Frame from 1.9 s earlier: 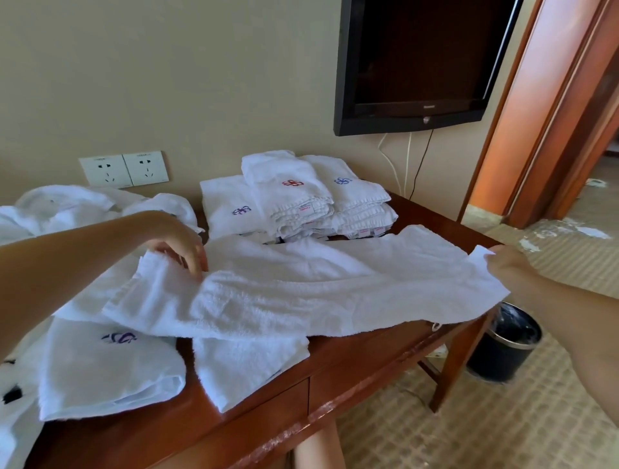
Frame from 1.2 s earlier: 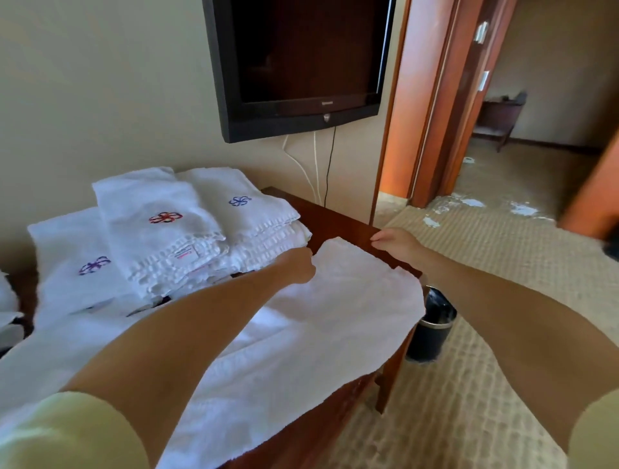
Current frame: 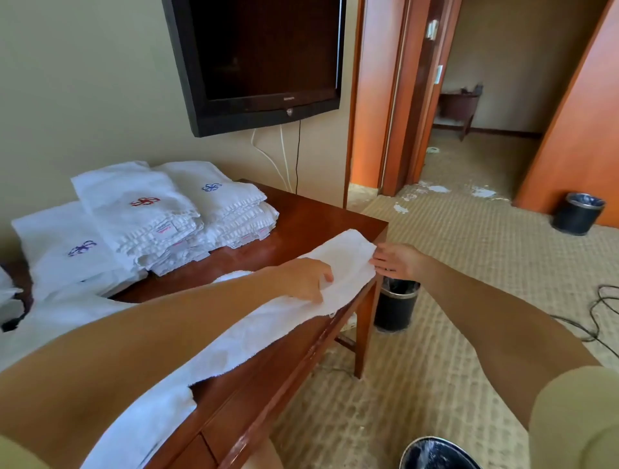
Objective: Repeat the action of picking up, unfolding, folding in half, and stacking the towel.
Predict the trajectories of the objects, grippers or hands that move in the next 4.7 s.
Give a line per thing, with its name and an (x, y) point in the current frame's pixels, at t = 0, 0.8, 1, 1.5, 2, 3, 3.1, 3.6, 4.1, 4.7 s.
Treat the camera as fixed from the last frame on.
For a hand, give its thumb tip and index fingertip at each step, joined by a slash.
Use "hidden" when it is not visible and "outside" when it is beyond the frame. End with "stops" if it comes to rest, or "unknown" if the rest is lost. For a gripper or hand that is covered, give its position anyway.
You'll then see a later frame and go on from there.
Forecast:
white towel with red flower emblem: (247, 334) (227, 289) (226, 275) (222, 277) (205, 315) (136, 327) (135, 326) (186, 351) (175, 360) (212, 306)
left hand: (323, 296)/(332, 280) (318, 284)/(313, 254) (305, 267)/(304, 234) (309, 277)/(297, 251) (114, 335)/(94, 290) outside outside outside outside/(20, 360) (184, 339)/(180, 318)
right hand: (375, 251)/(372, 249) (344, 214)/(353, 204) (340, 195)/(353, 184) (311, 232)/(315, 232) (182, 297)/(188, 285) (78, 276)/(68, 244) (74, 270)/(61, 246) (113, 395)/(73, 370) (56, 412)/(21, 422) (241, 266)/(256, 275)

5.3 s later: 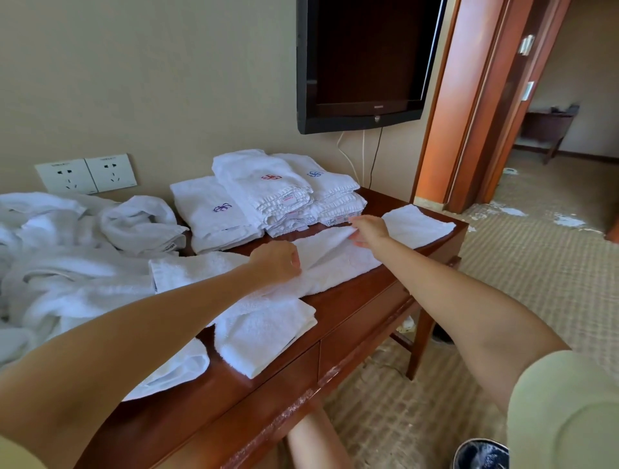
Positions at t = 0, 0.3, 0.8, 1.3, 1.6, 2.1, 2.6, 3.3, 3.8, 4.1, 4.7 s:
white towel with red flower emblem: (324, 259) (330, 262) (308, 277) (321, 276) (318, 275) (317, 272) (347, 213) (374, 231) (369, 236) (364, 238) (310, 173)
left hand: (298, 265)/(297, 265) (303, 281)/(300, 280) (205, 263)/(188, 261) (177, 261)/(166, 271) (175, 236)/(164, 242) (139, 221)/(134, 220) (326, 191)/(314, 181) (355, 241)/(341, 227) (344, 235)/(313, 224) (332, 242)/(315, 230) (285, 119)/(262, 119)
right hand: (350, 225)/(349, 222) (364, 251)/(366, 251) (259, 247)/(257, 238) (209, 361)/(189, 273) (191, 328)/(196, 252) (171, 260)/(166, 246) (380, 160)/(373, 162) (419, 196)/(413, 206) (396, 217)/(396, 198) (323, 229)/(314, 210) (296, 131)/(297, 122)

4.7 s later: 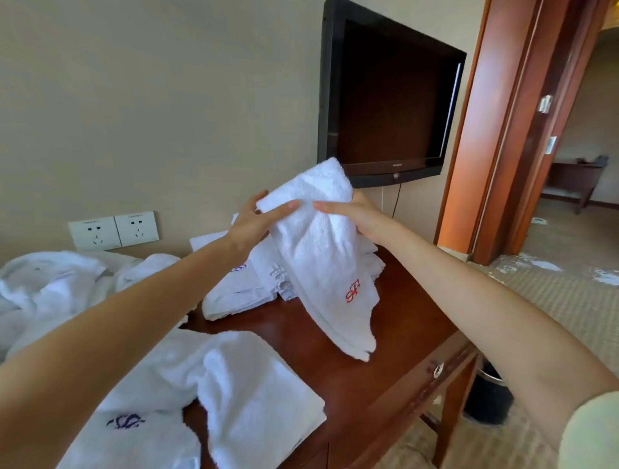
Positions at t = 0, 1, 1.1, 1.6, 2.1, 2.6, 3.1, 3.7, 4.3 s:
white towel with red flower emblem: (324, 251) (306, 210) (304, 210) (293, 226) (282, 231) (280, 227) (271, 231) stops
white towel with red flower emblem: (251, 392) (251, 392) (251, 392) (251, 392) (251, 392) (251, 392) (251, 392) (210, 366) hidden
left hand: (301, 199)/(279, 192) (296, 175)/(290, 169) (287, 180)/(277, 170) (263, 212)/(246, 187) (261, 223)/(245, 231) (275, 251)/(264, 227) (232, 307)/(235, 297) (187, 404)/(171, 361) (170, 366)/(162, 311)
right hand: (312, 206)/(313, 196) (304, 177)/(302, 189) (302, 180)/(302, 192) (285, 201)/(287, 204) (280, 217)/(282, 227) (287, 224)/(291, 224) (280, 272)/(280, 252) (222, 384)/(221, 357) unknown

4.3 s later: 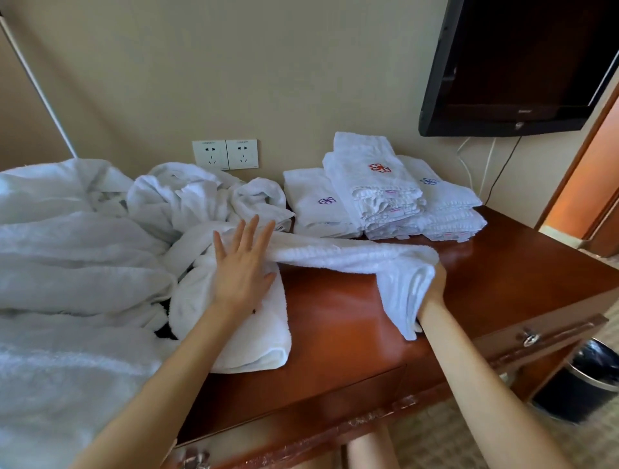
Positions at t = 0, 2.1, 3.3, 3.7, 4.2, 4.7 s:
white towel with red flower emblem: hidden (378, 269) (421, 241) (430, 188) (409, 227) (370, 240)
left hand: (271, 269)/(270, 222) (337, 231)/(335, 219) (429, 111)/(422, 141) (427, 73)/(406, 105) (393, 128)/(428, 148) (443, 57)/(439, 142)

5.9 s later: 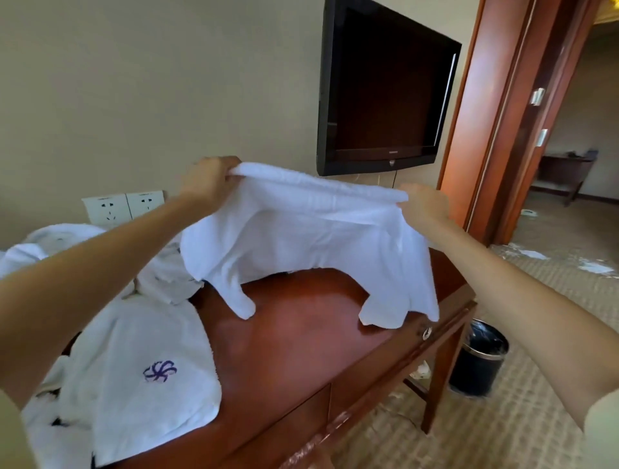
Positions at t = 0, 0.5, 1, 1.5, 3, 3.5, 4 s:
white towel with red flower emblem: (309, 227) (313, 229) (304, 297) (301, 311) (326, 286) (308, 289) (295, 289)
left hand: (237, 173)/(240, 172) (227, 177)/(196, 180) (204, 270)/(192, 271) (213, 268)/(206, 272) (192, 311)/(209, 298) (193, 262)/(195, 266) (203, 272)/(196, 265)
right hand: (408, 200)/(401, 203) (450, 162)/(452, 164) (394, 221)/(396, 219) (377, 246)/(383, 237) (463, 276)/(470, 269) unknown

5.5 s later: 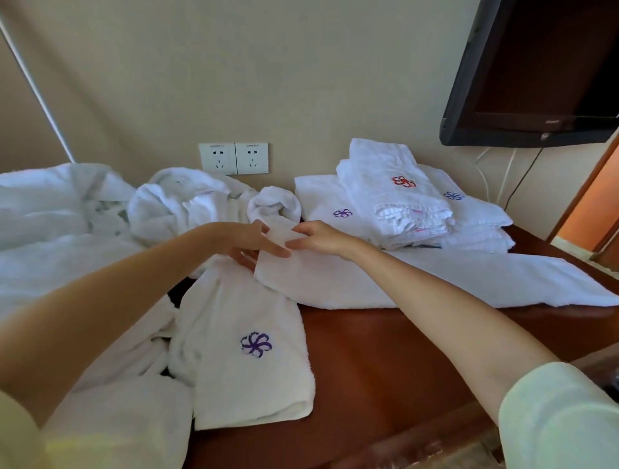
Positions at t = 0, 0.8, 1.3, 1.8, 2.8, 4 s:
white towel with red flower emblem: (435, 276) (447, 278) (418, 281) (423, 282) (406, 280) (420, 278)
left hand: (293, 254)/(271, 232) (301, 242)/(271, 226) (278, 237)/(270, 247) (309, 252)/(315, 270) (272, 279)/(265, 279) (286, 241)/(259, 236)
right hand: (285, 245)/(286, 241) (327, 250)/(310, 250) (334, 250)/(317, 248) (336, 237)/(333, 234) (295, 242)/(295, 243) (279, 227)/(263, 211)

